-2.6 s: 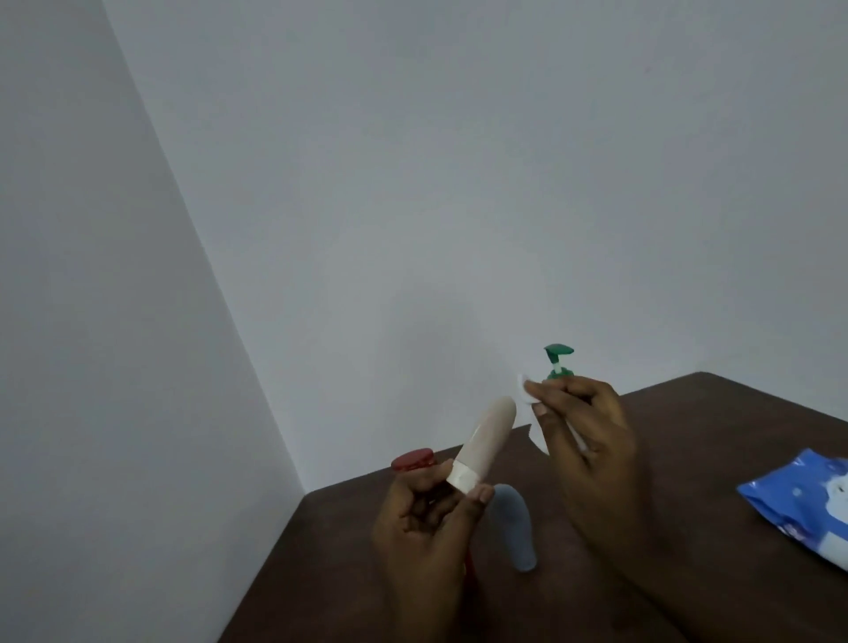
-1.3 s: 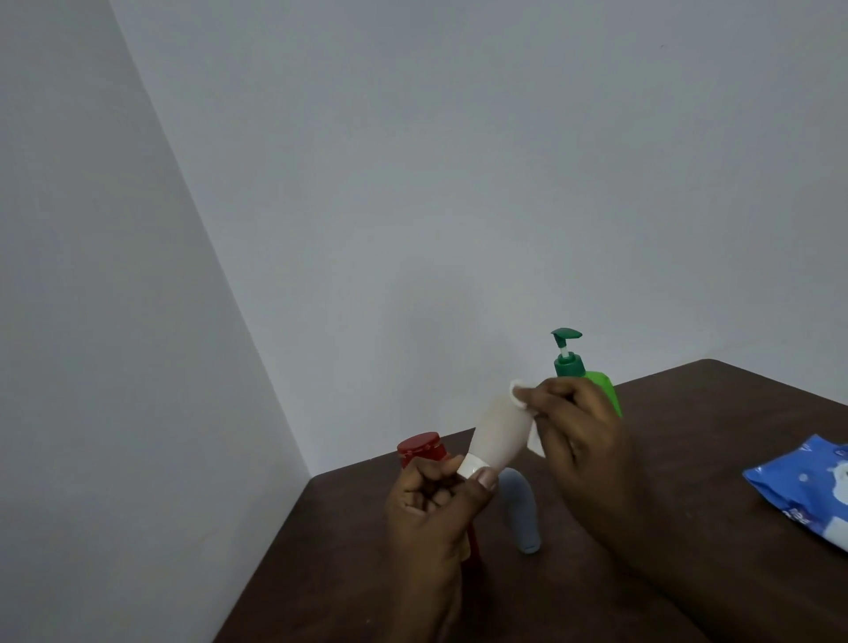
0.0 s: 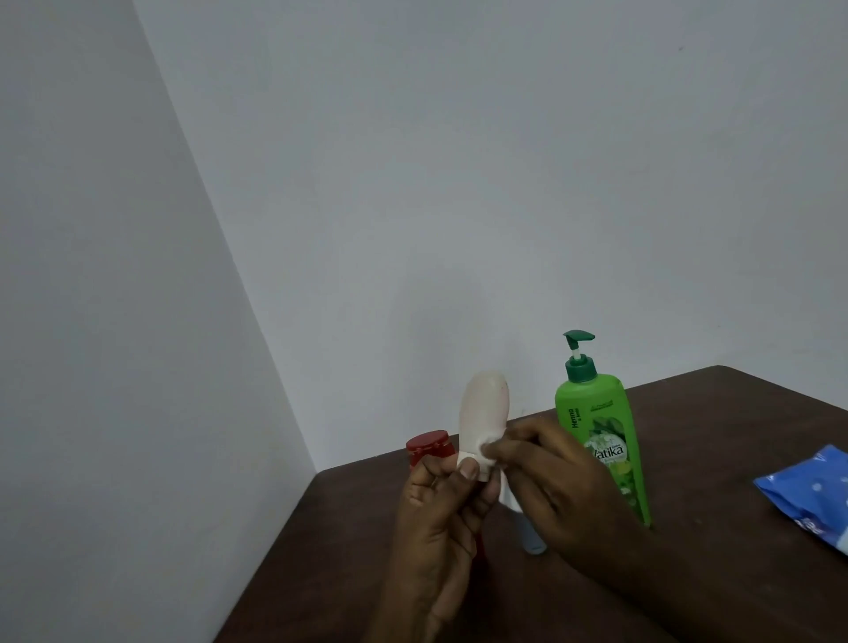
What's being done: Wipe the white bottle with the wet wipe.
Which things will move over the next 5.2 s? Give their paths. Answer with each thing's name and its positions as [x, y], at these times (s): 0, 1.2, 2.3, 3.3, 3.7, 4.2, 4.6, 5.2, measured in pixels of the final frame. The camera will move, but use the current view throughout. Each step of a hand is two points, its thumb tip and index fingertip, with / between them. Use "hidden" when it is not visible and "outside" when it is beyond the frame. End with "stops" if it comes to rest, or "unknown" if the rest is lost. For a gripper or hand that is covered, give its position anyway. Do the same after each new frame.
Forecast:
small white squeeze bottle: [484, 422] [505, 436] [525, 433] [514, 448] [493, 428] [503, 443] [505, 447] [497, 442]
white wet wipe: [504, 477] [542, 434] [549, 465] [542, 430] [482, 465] [523, 418] [535, 439] [531, 444]
left hand: [489, 481]/[467, 469] [503, 487]/[486, 461] [528, 498]/[508, 464] [494, 474]/[514, 478] [479, 463]/[502, 460] [484, 470]/[505, 474] [483, 471]/[499, 490] [470, 470]/[507, 478]
right hand: [510, 459]/[484, 442] [556, 411]/[537, 395] [547, 421]/[541, 430] [547, 407]/[534, 381] [501, 480]/[478, 465] [538, 432]/[515, 408] [545, 420]/[521, 399] [539, 424]/[514, 404]

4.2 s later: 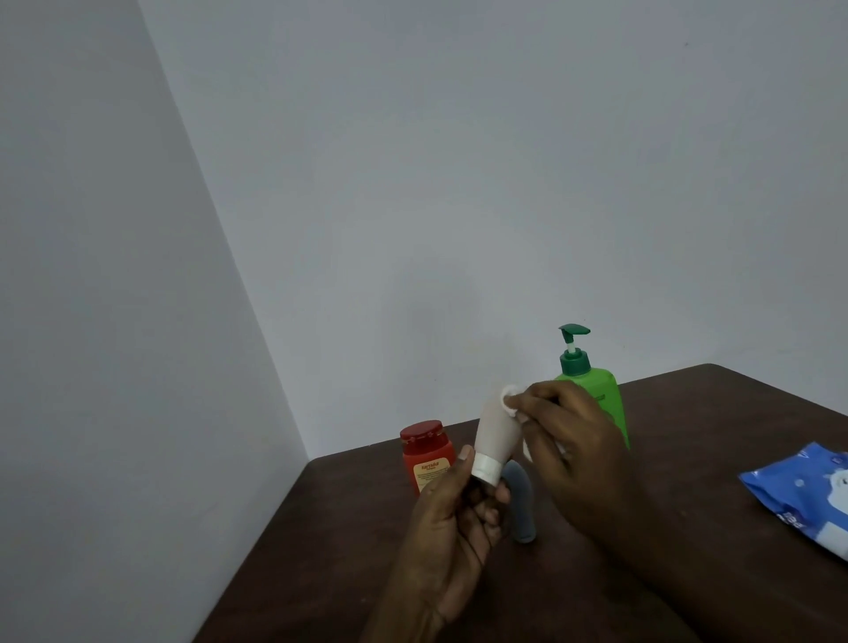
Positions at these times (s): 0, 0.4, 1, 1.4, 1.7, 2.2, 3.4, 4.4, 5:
small white squeeze bottle: [497, 434] [498, 437] [490, 433] [473, 422] [487, 429] [465, 421] [490, 427] [493, 470] [479, 457]
white wet wipe: [517, 408] [528, 430] [524, 434] [468, 454] [523, 431] [481, 475] [479, 440] [517, 476] [520, 459]
left hand: [477, 459]/[497, 463] [476, 460]/[491, 479] [463, 459]/[500, 468] [453, 453]/[480, 465] [466, 460]/[502, 462] [457, 468]/[488, 457] [469, 443]/[468, 464] [481, 463]/[448, 425] [499, 466]/[478, 425]
right hand: [531, 423]/[509, 399] [539, 411]/[516, 391] [533, 415]/[509, 395] [488, 471]/[459, 451] [535, 415]/[514, 394] [493, 473]/[468, 458] [503, 459]/[475, 444] [513, 442]/[483, 430] [509, 427]/[501, 409]

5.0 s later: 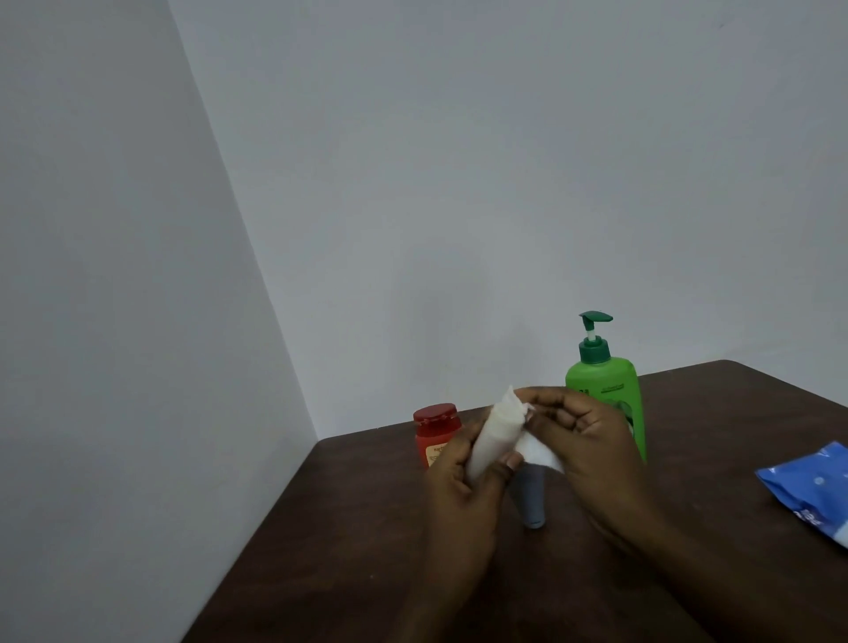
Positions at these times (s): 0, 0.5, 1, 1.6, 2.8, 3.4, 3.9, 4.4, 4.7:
small white squeeze bottle: [494, 441] [473, 441] [472, 440] [476, 445] [430, 432] [344, 451] [384, 494] [386, 509] [386, 510]
white wet wipe: [535, 445] [517, 445] [519, 449] [494, 424] [519, 458] [522, 453] [519, 459] stops
left hand: [514, 451]/[494, 409] [492, 449]/[476, 409] [491, 446]/[477, 411] [496, 454]/[486, 420] [465, 427]/[405, 408] [367, 454]/[293, 421] [394, 517]/[368, 470] [400, 544]/[371, 479] [404, 554]/[372, 475]
right hand: [525, 413]/[518, 395] [527, 429]/[496, 403] [526, 429]/[497, 403] [524, 439]/[493, 425] [518, 420]/[515, 394] [529, 413]/[534, 379] [525, 421]/[527, 387] [522, 424]/[519, 396] [520, 425]/[516, 399]

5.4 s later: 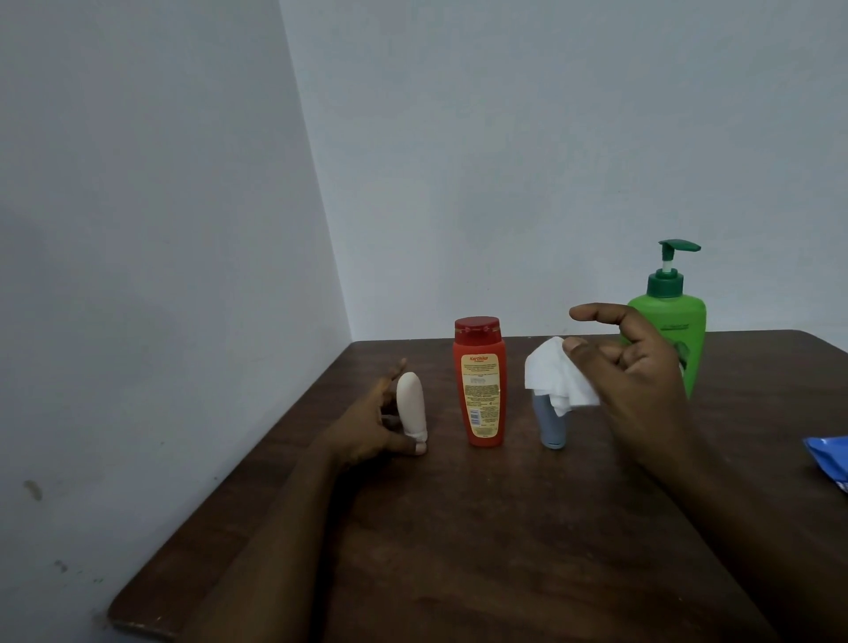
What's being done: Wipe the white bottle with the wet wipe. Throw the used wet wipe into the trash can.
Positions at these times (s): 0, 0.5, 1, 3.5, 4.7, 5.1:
small white squeeze bottle: [412, 406] [415, 405] [411, 400] [439, 434] hidden hidden
left hand: [426, 451]/[407, 362] [437, 448]/[414, 385] [424, 439]/[405, 365] unknown

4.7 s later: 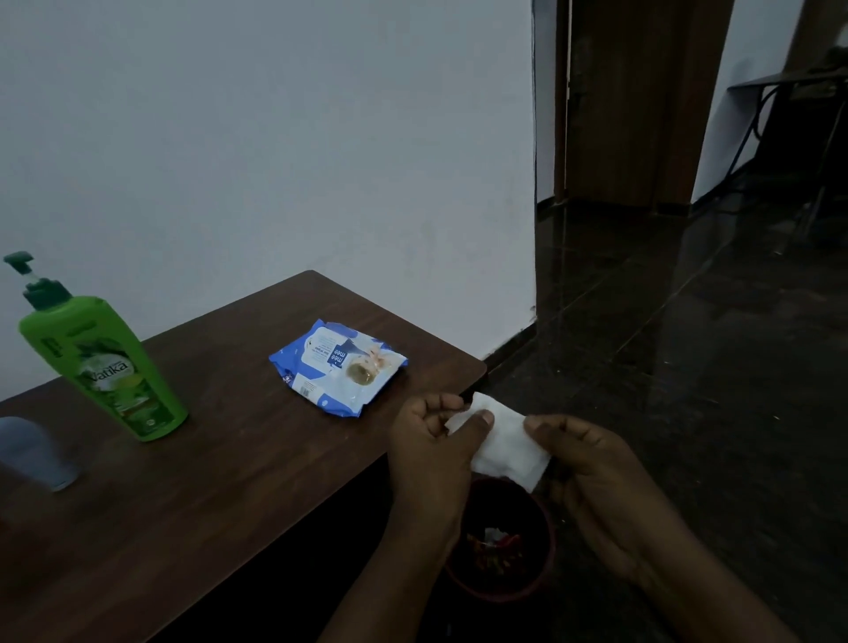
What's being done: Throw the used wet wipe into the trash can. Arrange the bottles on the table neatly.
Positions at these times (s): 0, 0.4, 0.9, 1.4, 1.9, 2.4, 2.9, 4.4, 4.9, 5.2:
white wet wipe: [506, 443] [529, 450] [526, 463] [532, 461] [525, 451] [524, 457] [510, 471] hidden hidden hidden
left hand: [485, 416]/[463, 402] [521, 435]/[518, 416] [511, 451]/[517, 435] [510, 447]/[519, 442] [518, 456]/[510, 436] [514, 457]/[500, 419] [510, 472]/[504, 460] unknown
right hand: [534, 425]/[519, 427] [538, 430]/[517, 433] [535, 458]/[528, 432] [555, 462]/[544, 450] [537, 454]/[538, 443] [537, 455]/[531, 442] [516, 476]/[510, 461] unknown

